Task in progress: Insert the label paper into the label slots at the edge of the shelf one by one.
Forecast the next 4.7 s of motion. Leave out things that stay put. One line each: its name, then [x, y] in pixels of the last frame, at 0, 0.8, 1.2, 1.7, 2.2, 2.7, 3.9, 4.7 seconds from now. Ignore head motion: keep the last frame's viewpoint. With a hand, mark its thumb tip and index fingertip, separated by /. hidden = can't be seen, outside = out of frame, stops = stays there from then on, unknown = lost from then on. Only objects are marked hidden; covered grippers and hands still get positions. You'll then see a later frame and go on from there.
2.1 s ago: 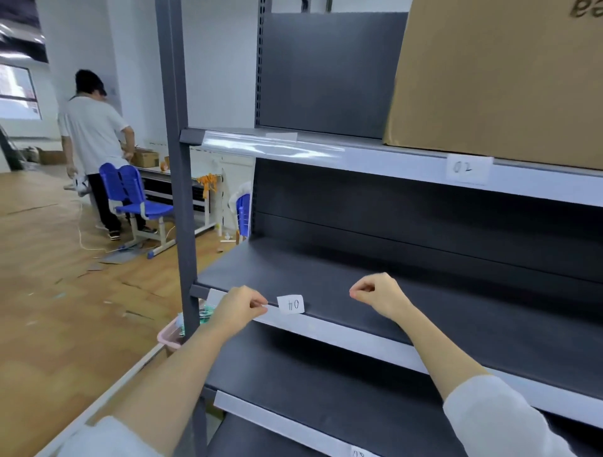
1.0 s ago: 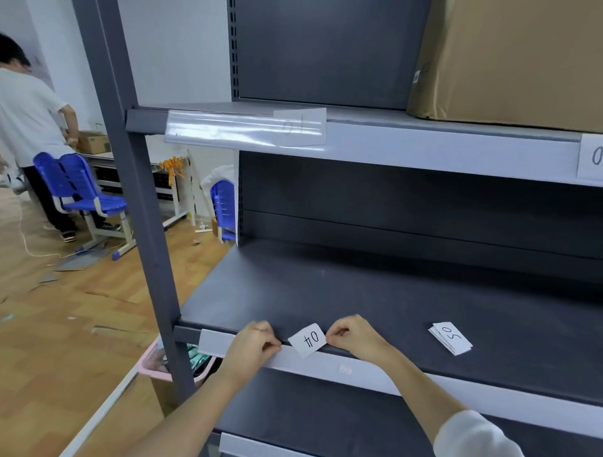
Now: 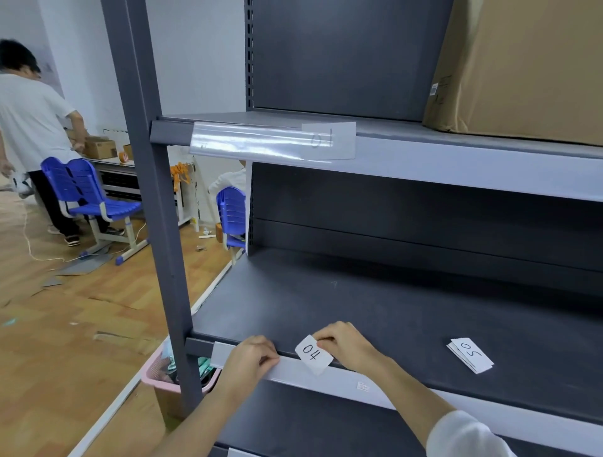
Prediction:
white paper label 04: [314, 354] [313, 370] stops
white paper label 05: [472, 354] [472, 354] [472, 354] [472, 354] [472, 354] [472, 354] [473, 354] [507, 363]
left hand: [276, 358]/[277, 363] [274, 357]/[276, 363] [272, 361]/[276, 365] [274, 348]/[279, 353] [315, 390]/[320, 391] [410, 439]/[414, 441] [422, 392]/[425, 392] [424, 393]/[427, 391]
right hand: [322, 342]/[312, 349] [328, 352]/[323, 358] [331, 351]/[324, 358] [339, 353]/[332, 360] [428, 420]/[422, 427] outside [474, 355]/[496, 363] [512, 360]/[524, 365]

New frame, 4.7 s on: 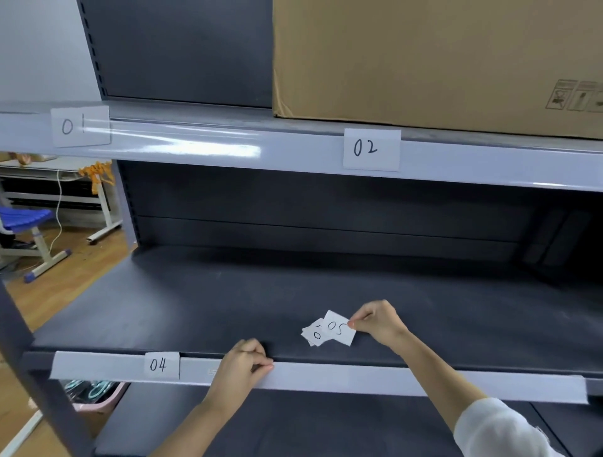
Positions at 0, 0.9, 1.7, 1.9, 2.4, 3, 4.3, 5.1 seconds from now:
white paper label 05: [338, 328] [326, 356] [330, 374] stops
white paper label 07: [316, 333] [316, 333] [316, 333] [316, 333] [316, 333] [316, 333] [319, 333] [359, 318]
left hand: [272, 367]/[275, 365] [268, 368]/[273, 372] [266, 365]/[272, 371] [267, 365]/[272, 369] [268, 364]/[271, 368] [268, 364]/[271, 370] [266, 337]/[269, 336] [276, 332]/[280, 334]
right hand: [349, 324]/[350, 327] [336, 345]/[336, 347] [344, 357]/[338, 366] [344, 356]/[342, 364] [344, 357]/[343, 363] [344, 356]/[342, 365] [323, 318]/[314, 311] [369, 309]/[370, 310]

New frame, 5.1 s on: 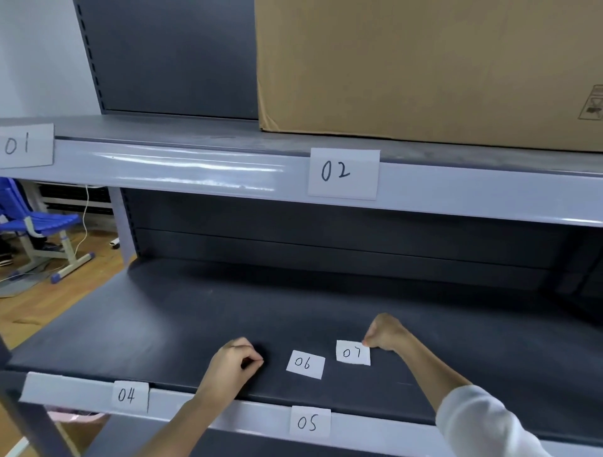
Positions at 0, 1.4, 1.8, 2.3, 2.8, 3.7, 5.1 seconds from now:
white paper label 06: [305, 364] [307, 361] [315, 341] [452, 386] outside [552, 421] [543, 451]
left hand: [259, 364]/[261, 367] [254, 369]/[257, 373] [258, 367]/[260, 373] [368, 387]/[372, 393] outside [515, 442]/[510, 450] [508, 438]/[522, 448]
right hand: [365, 342]/[367, 342] [320, 364]/[328, 354] [338, 341]/[339, 343] [482, 389]/[478, 388] outside [582, 409]/[571, 408] [573, 436]/[561, 430]

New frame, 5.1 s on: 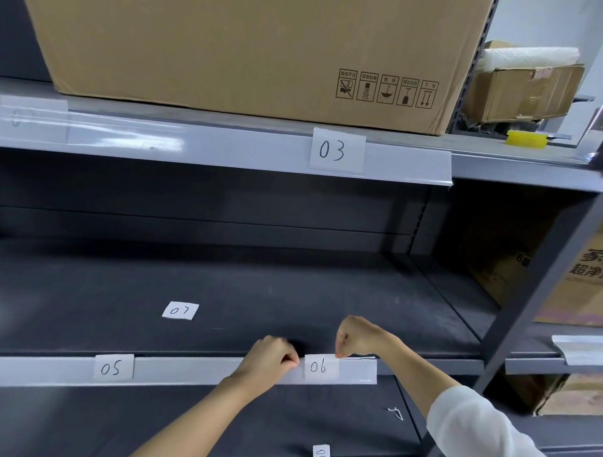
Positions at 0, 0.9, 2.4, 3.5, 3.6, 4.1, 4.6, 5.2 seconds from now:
white paper label 07: [180, 310] [180, 310] [180, 310] [180, 311] [179, 310] [175, 314] outside outside
left hand: [281, 357]/[280, 361] [279, 355]/[288, 360] [116, 359]/[121, 362] [99, 335]/[103, 336] [96, 335]/[100, 337] [77, 357]/[83, 361] outside outside
right hand: [338, 351]/[337, 350] [342, 352]/[338, 354] [224, 338]/[227, 350] [199, 308]/[204, 310] [200, 303]/[204, 308] [196, 304]/[197, 310] [118, 445]/[127, 449] outside

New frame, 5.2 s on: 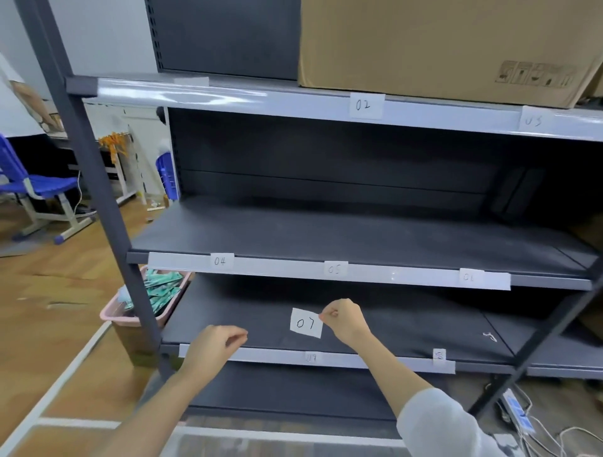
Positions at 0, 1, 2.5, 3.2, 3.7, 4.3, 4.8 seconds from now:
white paper label 07: [306, 322] [232, 311] [228, 343] [228, 349] stops
left hand: [244, 336]/[247, 334] [188, 323]/[189, 329] [210, 350]/[212, 352] [214, 344]/[219, 344] stops
right hand: [326, 314]/[329, 318] [250, 308]/[247, 313] [238, 333]/[240, 337] [238, 340]/[239, 343] [238, 344]/[237, 347] [238, 345]/[240, 349] [241, 343]/[241, 343]

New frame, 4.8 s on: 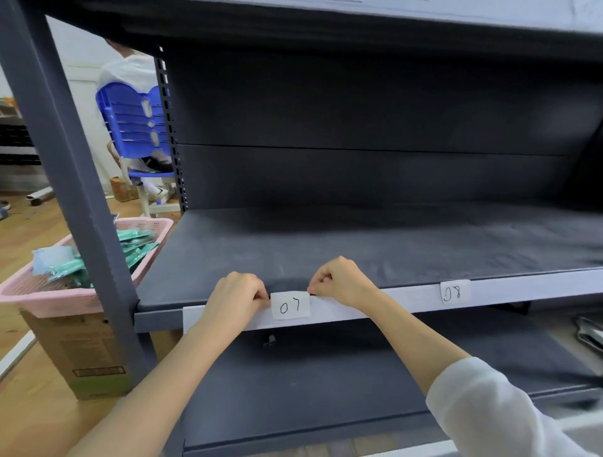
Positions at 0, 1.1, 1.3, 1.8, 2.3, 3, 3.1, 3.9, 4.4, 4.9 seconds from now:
left hand: [263, 294]/[265, 298] [473, 268]/[471, 268] [504, 256]/[500, 254] [557, 275]/[559, 270] [550, 294]/[558, 293] [534, 305]/[555, 291] [537, 308]/[560, 293] [542, 308]/[566, 291] stops
right hand: [313, 285]/[311, 289] [502, 255]/[492, 262] [532, 254]/[525, 262] [571, 243]/[562, 248] outside outside outside outside outside outside

